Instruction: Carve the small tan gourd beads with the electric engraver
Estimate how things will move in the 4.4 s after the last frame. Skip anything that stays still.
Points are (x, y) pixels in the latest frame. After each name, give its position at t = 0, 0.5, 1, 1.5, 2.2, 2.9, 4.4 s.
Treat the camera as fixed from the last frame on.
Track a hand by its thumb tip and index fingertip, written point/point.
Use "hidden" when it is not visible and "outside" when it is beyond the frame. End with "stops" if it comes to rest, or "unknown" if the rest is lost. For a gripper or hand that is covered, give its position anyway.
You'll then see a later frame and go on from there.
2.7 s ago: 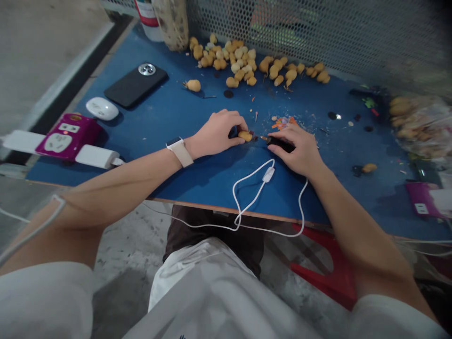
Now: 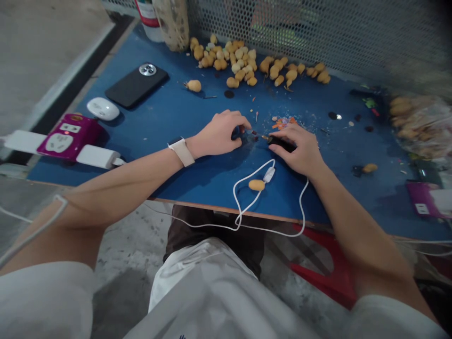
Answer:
small tan gourd bead: (256, 186) (252, 170) (247, 155) (236, 133) stops
black electric engraver with white cord: (279, 142) (284, 137) (285, 136) (273, 137) (268, 138) stops
left hand: (239, 139)/(247, 132) (249, 207)/(242, 213) (249, 161)/(250, 158) (237, 140)/(239, 119) (234, 140)/(241, 120) stops
right hand: (268, 145)/(266, 137) (273, 140)/(271, 131) (273, 139)/(271, 129) (261, 141)/(259, 132) (256, 141)/(255, 132) stops

